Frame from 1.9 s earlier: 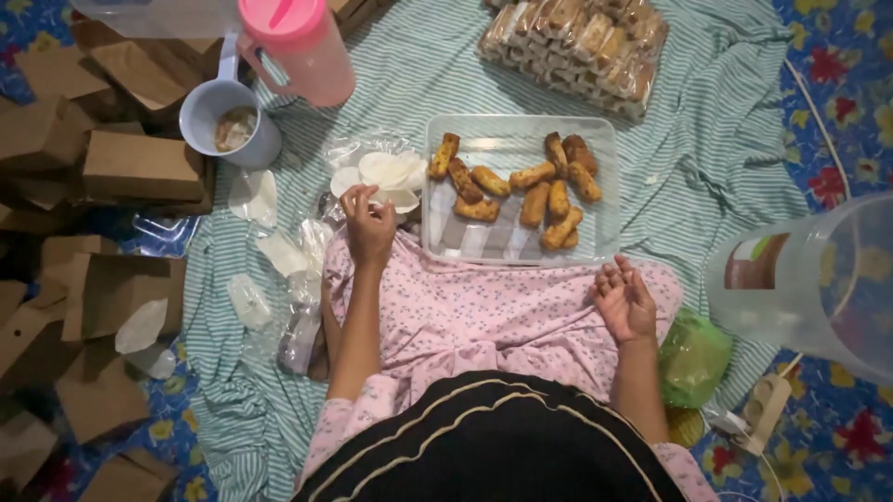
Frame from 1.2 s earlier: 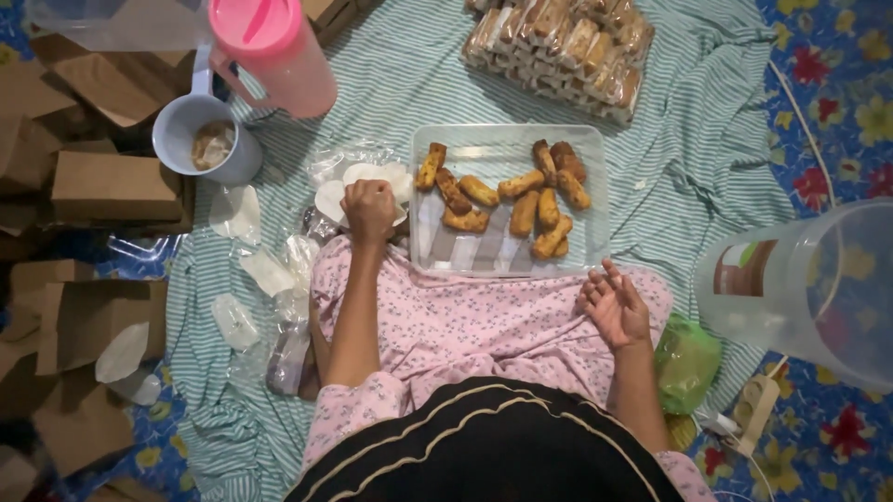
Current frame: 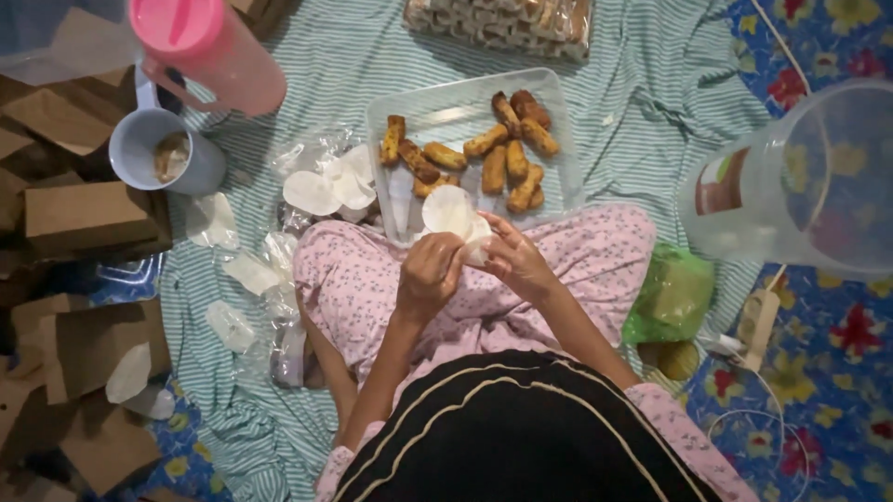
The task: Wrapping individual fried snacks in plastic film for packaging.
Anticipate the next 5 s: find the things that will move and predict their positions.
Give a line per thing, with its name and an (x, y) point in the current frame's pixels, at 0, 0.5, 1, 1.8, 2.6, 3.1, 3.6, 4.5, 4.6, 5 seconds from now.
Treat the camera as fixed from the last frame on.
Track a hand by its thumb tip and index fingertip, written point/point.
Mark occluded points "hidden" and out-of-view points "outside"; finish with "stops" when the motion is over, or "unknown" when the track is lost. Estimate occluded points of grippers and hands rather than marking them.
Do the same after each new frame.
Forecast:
white oval paper liner: hidden hidden (462, 252) (319, 270) (334, 260) (500, 229) (513, 232) (511, 237) (495, 229) (466, 232)
bunch of white oval paper liners: (453, 219) (456, 216) (437, 218) (377, 190) (340, 162) stops
left hand: (468, 246)/(464, 246) (477, 260)/(475, 255) (450, 243)/(446, 241) (300, 280)/(300, 258) (320, 272)/(317, 257) (494, 257)/(494, 253) (496, 266)/(498, 267) (487, 254)/(480, 240) (467, 241)/(462, 232) (444, 238)/(441, 233)
right hand: (488, 245)/(483, 212) (492, 249)/(488, 220) (481, 259)/(477, 233) (402, 206)/(405, 171) (506, 282)/(492, 279) (535, 239)/(496, 232) (527, 219)/(505, 210) (526, 224)/(515, 215) (526, 226)/(523, 212) (549, 233)/(546, 218)

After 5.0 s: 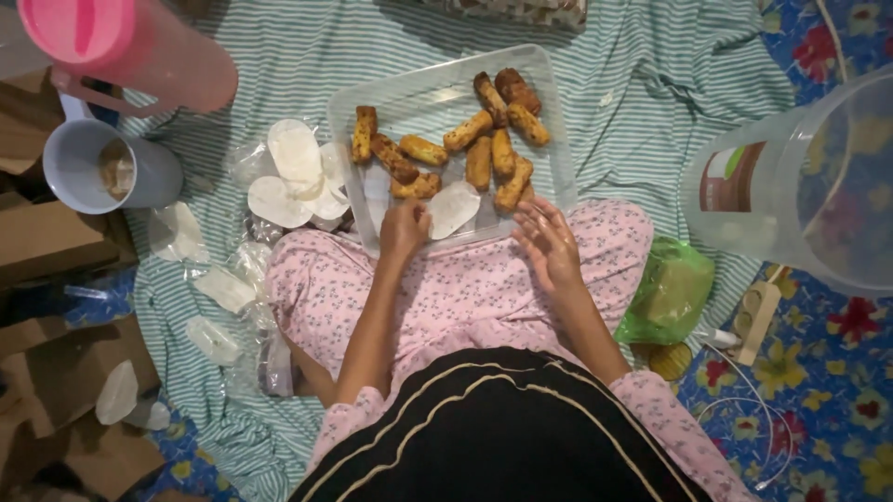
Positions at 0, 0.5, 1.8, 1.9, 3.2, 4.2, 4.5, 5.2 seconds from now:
browned fried snack stick: (395, 159) (395, 159) (415, 171) (416, 173) (456, 205) (463, 204) stops
left hand: (427, 218)/(423, 212) (390, 175)/(385, 159) (410, 156)/(404, 153) (409, 159)/(404, 151) (450, 228)/(437, 197) (462, 218)/(444, 183) (472, 215)/(456, 193) (473, 212)/(456, 194)
right hand: (540, 218)/(538, 199) (470, 208)/(470, 189) (420, 199)/(436, 179) (423, 199)/(435, 175) (475, 208)/(467, 192) (495, 205)/(496, 192) (489, 198)/(491, 191) (487, 195)/(490, 197)

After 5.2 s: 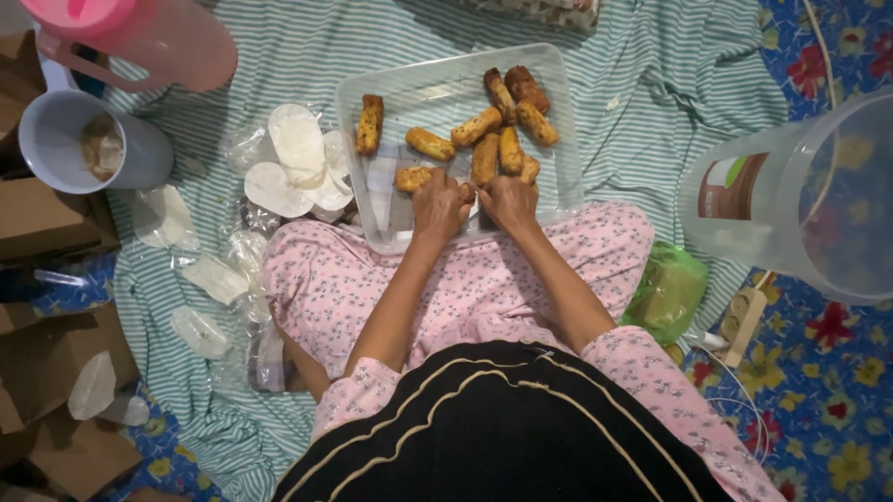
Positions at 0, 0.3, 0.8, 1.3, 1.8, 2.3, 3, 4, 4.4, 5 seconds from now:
browned fried snack stick: (463, 197) (463, 197) (453, 202) (449, 203) (450, 199) (453, 195) (453, 192) (471, 185) (495, 211) (486, 238)
white oval paper liner: (472, 208) (472, 208) (462, 214) (450, 218) (451, 218) (464, 212) (467, 215) (484, 214) (539, 314) (501, 409)
left hand: (467, 208)/(451, 190) (465, 210)/(450, 191) (434, 202)/(424, 197) (427, 202)/(421, 194) (449, 208)/(432, 184) (459, 218)/(437, 176) (451, 208)/(438, 186) (476, 211)/(460, 186) (481, 236)/(479, 216) (486, 284)/(476, 252)
right hand: (483, 192)/(485, 194) (482, 191)/(487, 197) (484, 190)/(491, 184) (475, 211)/(479, 211) (474, 210)/(474, 211) (474, 210)/(468, 205) (476, 204)/(469, 195) (511, 163)/(487, 146) (549, 179)/(501, 175) (539, 194)/(491, 183)

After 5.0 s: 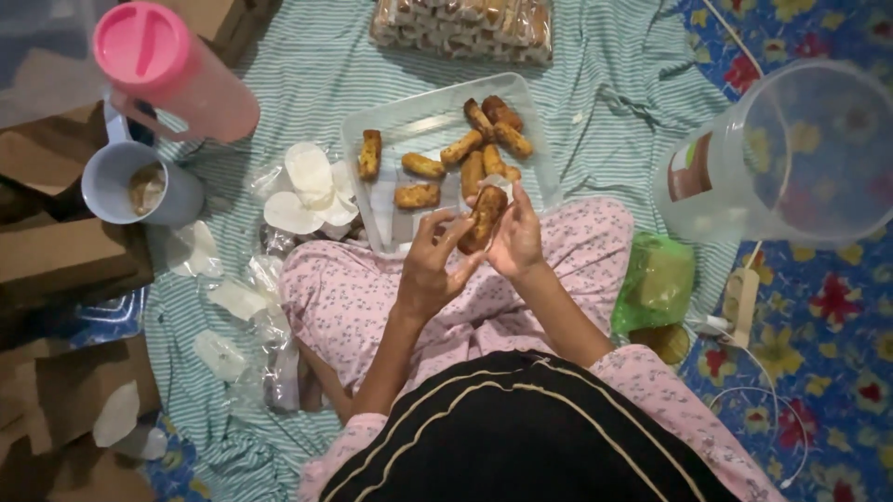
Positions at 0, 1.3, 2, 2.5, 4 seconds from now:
browned fried snack stick: (483, 219) (480, 229) (462, 234) (455, 240) (476, 239)
white oval paper liner: (487, 212) (483, 220) (467, 226) (462, 233) (483, 234)
left hand: (486, 251)/(474, 219) (482, 254)/(472, 229) (470, 253)/(452, 232) (455, 251)/(438, 243) (279, 261)/(265, 260)
right hand: (524, 183)/(483, 182) (509, 191)/(477, 197) (502, 198)/(465, 208) (495, 201)/(463, 217) (509, 197)/(480, 212)

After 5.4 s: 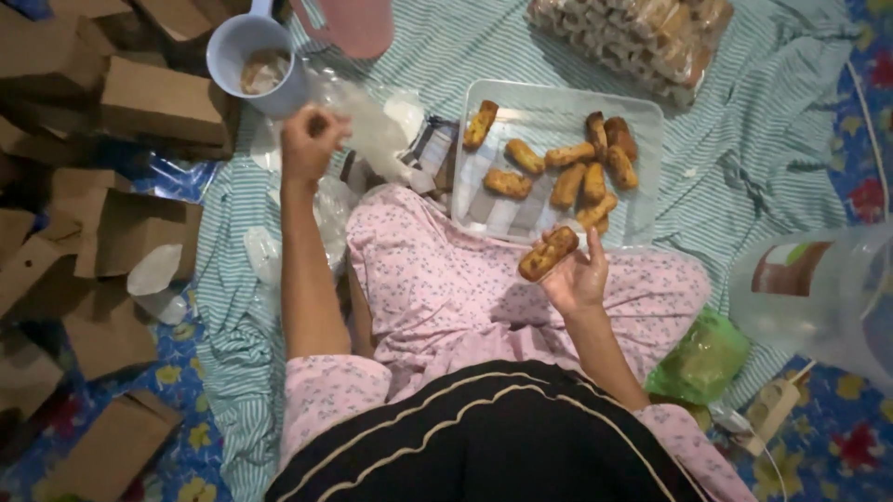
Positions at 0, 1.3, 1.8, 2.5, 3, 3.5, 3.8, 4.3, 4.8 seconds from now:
browned fried snack stick: (548, 254) (566, 241) (567, 240) (540, 211) (534, 215) (522, 212) stops
white oval paper liner: (557, 251) (579, 234) (581, 234) (549, 218) (546, 220) (526, 216) stops
clear plastic film sheet: (356, 116) (425, 96) stops
left hand: (347, 128)/(337, 131) (557, 266)/(550, 224) (549, 268)/(542, 238) (527, 230)/(522, 210) (517, 228)/(519, 212) (445, 152)/(435, 135) (426, 153)/(413, 138) (431, 140)/(423, 129) (410, 116)/(407, 120)
right hand: (599, 229)/(562, 229) (588, 228)/(554, 223) (587, 232)/(553, 228) (647, 242)/(621, 228) (651, 243)/(621, 230) (639, 238)/(612, 230) (636, 236)/(608, 228) (632, 236)/(606, 229) (626, 238)/(601, 231)

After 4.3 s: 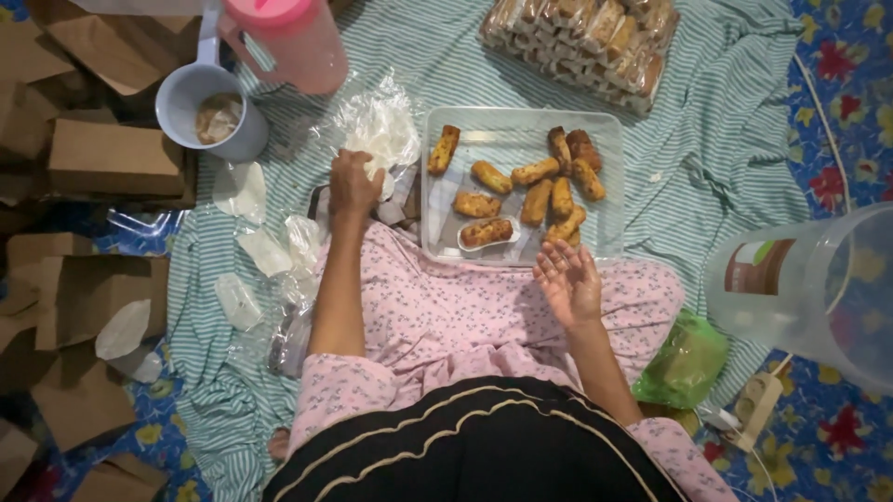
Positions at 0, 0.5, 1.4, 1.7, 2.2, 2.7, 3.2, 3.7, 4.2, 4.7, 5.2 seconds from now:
clear plastic film sheet: (374, 123) (369, 126) (407, 210) (427, 222) (472, 222) (513, 215) (531, 218) (541, 222) (525, 230) (501, 246) (504, 256)
clear plastic film sheet: hidden hidden (356, 275) (347, 290) (318, 269) (279, 245) (450, 280) (442, 264) (320, 236) (299, 255) (299, 255)
left hand: (381, 172)/(372, 162) (356, 151)/(354, 155) (330, 251)/(346, 254) (318, 290)/(343, 263) (282, 262)/(320, 248) (271, 261)/(242, 235) (428, 250)/(427, 245) (423, 259)/(423, 252) (288, 259)/(252, 240) (489, 287)/(489, 255) (497, 285)/(486, 294)
right hand: (586, 247)/(561, 242) (581, 249)/(557, 245) (469, 229)/(463, 206) (476, 221)/(473, 220) (511, 219)/(507, 223) (545, 217)/(535, 226) (564, 224)/(553, 232) (574, 233)/(562, 238) (557, 239)/(547, 250) (528, 251)/(524, 259) (535, 242)/(534, 245)

